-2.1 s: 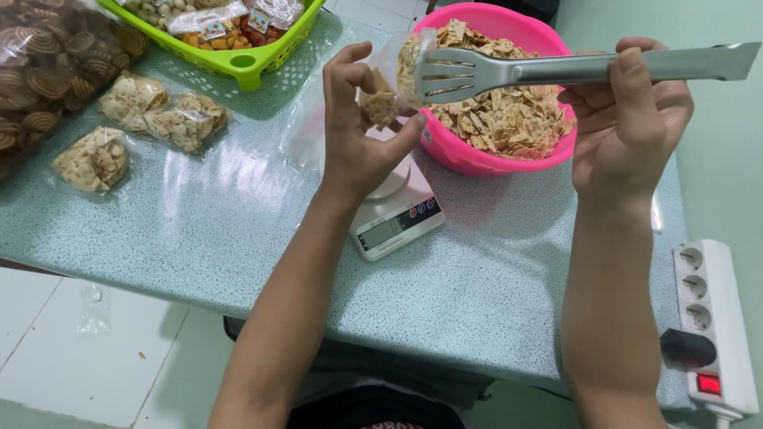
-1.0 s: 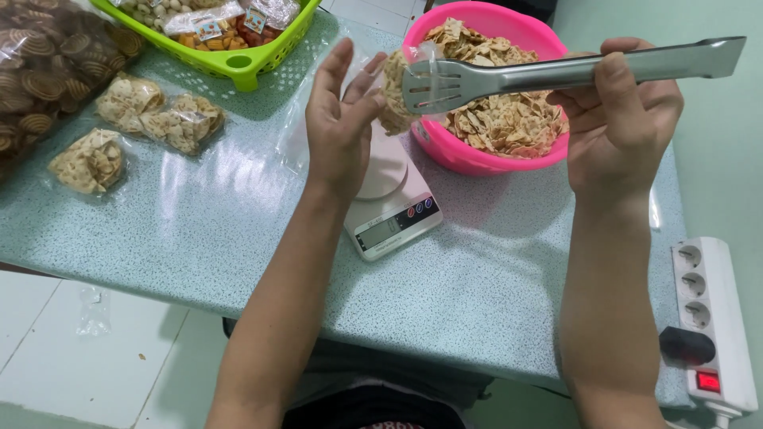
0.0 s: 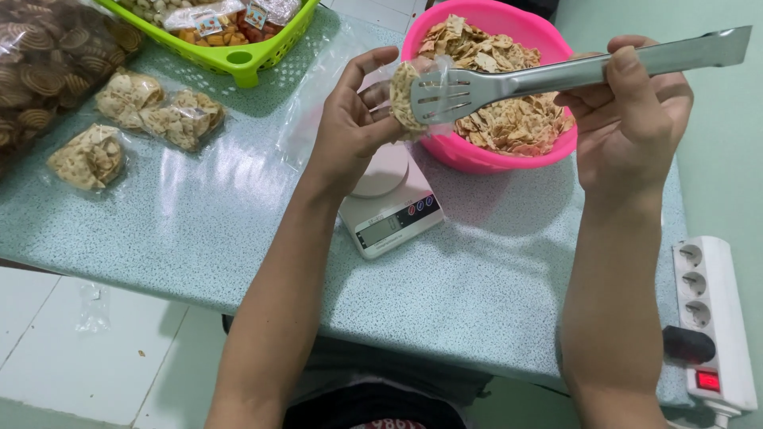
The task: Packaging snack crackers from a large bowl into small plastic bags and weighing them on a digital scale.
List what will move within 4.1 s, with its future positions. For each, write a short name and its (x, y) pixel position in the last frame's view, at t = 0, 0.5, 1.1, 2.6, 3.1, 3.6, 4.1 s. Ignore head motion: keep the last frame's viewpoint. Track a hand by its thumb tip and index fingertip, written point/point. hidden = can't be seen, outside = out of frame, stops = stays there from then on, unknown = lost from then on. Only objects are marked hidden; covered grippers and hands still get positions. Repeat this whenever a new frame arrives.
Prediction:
metal tongs: (577, 74) (559, 89) (563, 107) (574, 79) (617, 62) (607, 67) (657, 69)
small clear plastic bag of crackers: (403, 99) (392, 104) (387, 106) (398, 99) (346, 83) (318, 70) (335, 53)
pale cracker: (403, 95) (387, 104) (378, 106) (386, 101) hidden hidden hidden
left hand: (417, 124)/(396, 53) (429, 122)/(398, 57) (426, 110)/(385, 66) (385, 96)/(394, 70) (319, 80)/(334, 73) (298, 82)/(310, 56) (361, 85)/(321, 39)
right hand: (621, 51)/(608, 48) (561, 79)/(571, 60) (545, 111)/(593, 72) (621, 68)/(626, 48) (668, 59)/(702, 32) (594, 57)/(623, 43) (605, 64)/(615, 67)

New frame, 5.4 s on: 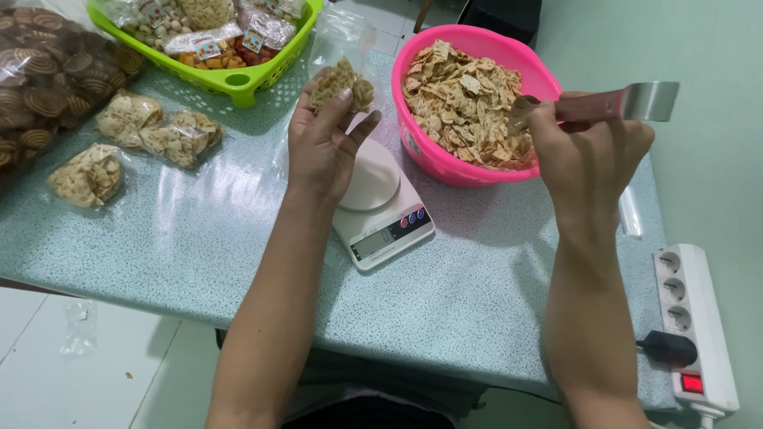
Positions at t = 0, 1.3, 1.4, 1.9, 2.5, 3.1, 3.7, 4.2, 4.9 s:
metal tongs: (593, 106) (615, 96) (623, 93) (608, 95) (611, 94) (622, 104) (614, 110) (616, 110) (656, 75)
small clear plastic bag of crackers: (341, 72) (344, 75) (342, 75) (346, 76) (347, 77) (347, 77) (348, 79) (348, 81) (360, 87)
left hand: (347, 95)/(329, 71) (351, 97)/(333, 73) (350, 98)/(333, 73) (353, 99)/(336, 75) (354, 100)/(337, 75) (353, 99)/(336, 75) (354, 100)/(337, 75) (355, 100)/(338, 75) (366, 106)/(348, 78)
right hand: (549, 103)/(547, 105) (568, 85)/(575, 92) (576, 83)/(580, 98) (574, 80)/(569, 100) (581, 80)/(566, 101) (630, 92)/(611, 95) (625, 99)/(604, 103) (622, 104)/(598, 106) (694, 72)/(672, 67)

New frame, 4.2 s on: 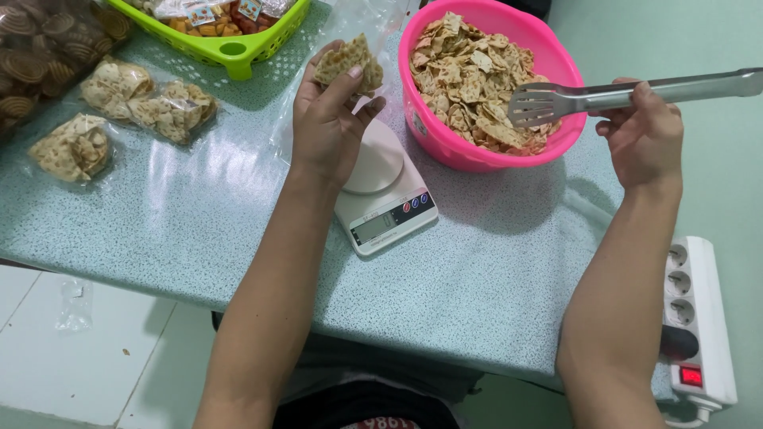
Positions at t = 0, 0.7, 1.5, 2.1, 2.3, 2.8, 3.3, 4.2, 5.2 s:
metal tongs: (634, 93) (683, 55) (639, 60) (578, 100) (568, 104) (586, 112) (536, 144) (591, 81) (606, 77)
small clear plastic bag of crackers: (352, 52) (364, 59) (404, 92) (396, 101) (384, 103) (378, 99) (378, 93) (401, 102) (389, 86)
large round cracker: hidden (545, 50) (446, 59) (405, 105) (394, 106) (386, 100) (391, 101) (399, 102) (409, 73)
left hand: (358, 74)/(340, 46) (370, 80)/(352, 49) (431, 118)/(411, 63) (437, 104)/(372, 43) (440, 113)/(369, 58) (434, 110)/(364, 70) (441, 110)/(372, 67) (368, 105)/(390, 95) (401, 124)/(390, 87)
right hand: (641, 86)/(615, 88) (727, 51)/(701, 46) (661, 58)/(628, 42) (554, 98)/(554, 66) (542, 109)/(551, 75) (551, 109)/(559, 84) (478, 140)/(497, 109) (582, 77)/(567, 61) (618, 67)/(587, 60)

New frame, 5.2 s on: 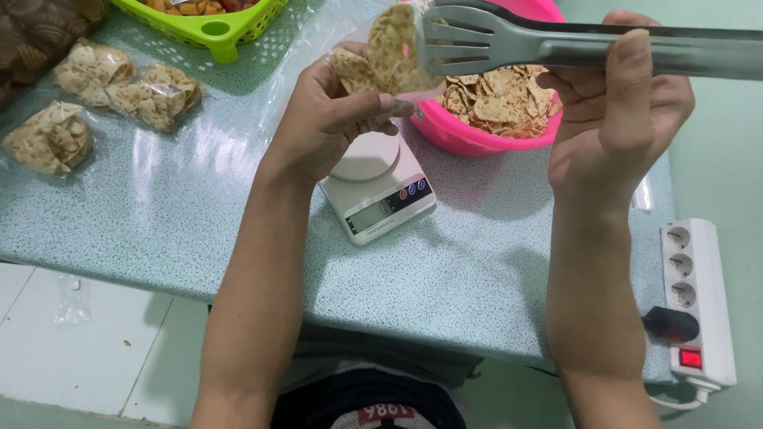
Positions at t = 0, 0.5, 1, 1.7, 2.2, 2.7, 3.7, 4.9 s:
metal tongs: (614, 50) (609, 47) (591, 54) (574, 105) (549, 153) (586, 136) (631, 57) (633, 38)
small clear plastic bag of crackers: (381, 66) (390, 74) (388, 96) (370, 86) (373, 95) (371, 90) (298, 47) (301, 49)
large round cracker: (402, 50) (399, 66) (390, 94) (355, 83) (367, 93) (365, 90) (308, 59) (308, 64)
left hand: (394, 106)/(383, 66) (407, 116)/(388, 32) (387, 78)/(399, 73) (326, 47)/(379, 53) (356, 93)/(370, 52) (359, 64)/(371, 74) (291, 42)/(284, 20) (293, 39)/(289, 1)
right hand: (629, 37)/(594, 31) (629, 38)/(585, 34) (600, 43)/(555, 47) (510, 114)/(521, 68) (506, 177)/(502, 141) (552, 167)/(558, 125) (621, 46)/(617, 59) (616, 23)/(622, 26)

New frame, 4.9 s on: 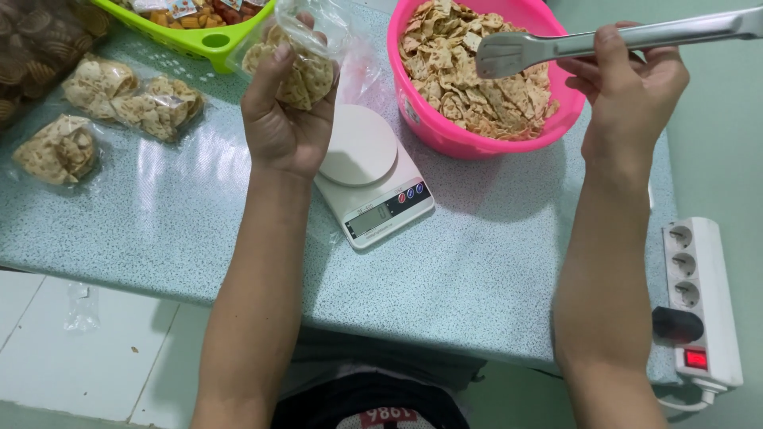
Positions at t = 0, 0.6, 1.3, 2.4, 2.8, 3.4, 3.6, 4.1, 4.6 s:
metal tongs: (622, 39) (604, 40) (598, 40) (596, 49) (610, 45) (656, 24) (651, 21) (615, 47) (603, 54)
small clear plastic bag of crackers: (296, 60) (298, 60) (299, 61) (305, 61) (305, 62) (326, 70) (345, 78) (363, 89) (356, 83)
small cracker piece: hidden hidden hidden hidden hidden (489, 31) (469, 19) (403, 51) (390, 56)
left hand: (288, 50)/(284, 13) (290, 51)/(285, 16) (290, 52)/(287, 18) (294, 52)/(284, 25) (293, 55)/(283, 26) (322, 64)/(308, 30) (349, 77)/(334, 38) (380, 99)/(356, 48) (383, 86)/(354, 49)
right hand: (605, 26)/(611, 28) (577, 29)/(593, 30) (555, 40)/(588, 24) (577, 50)/(598, 22) (592, 41)/(597, 36) (667, 10)/(666, 24) (676, 6)/(650, 28) (613, 37)/(623, 22) (591, 47)/(603, 28)

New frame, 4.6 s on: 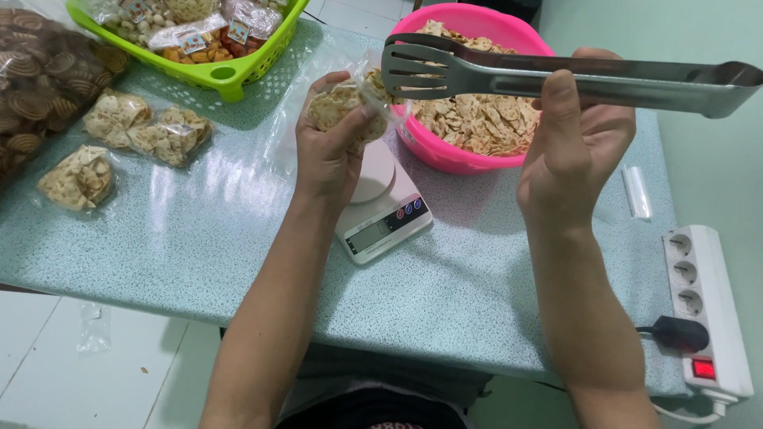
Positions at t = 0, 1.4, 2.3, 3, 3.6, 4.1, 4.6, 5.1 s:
metal tongs: (572, 79) (541, 86) (573, 78) (559, 87) (558, 74) (573, 77) (629, 62) (592, 66)
small clear plastic bag of crackers: (351, 110) (352, 116) (353, 115) (356, 121) (377, 121) (370, 118) (348, 93) (342, 95)
small cracker piece: (378, 86) (358, 99) hidden hidden hidden hidden hidden hidden
left hand: (375, 112)/(348, 79) (371, 114)/(350, 74) (361, 108)/(346, 75) (377, 122)/(352, 82) (366, 104)/(379, 91) (365, 98)/(371, 90) (340, 92)/(340, 66) (333, 91)/(332, 65)
right hand: (560, 73)/(572, 55) (514, 85)/(533, 66) (561, 73)/(577, 55) (520, 86)/(535, 78) (543, 69)/(549, 56) (560, 74)/(570, 55) (602, 46)/(610, 58) (553, 60)/(575, 61)

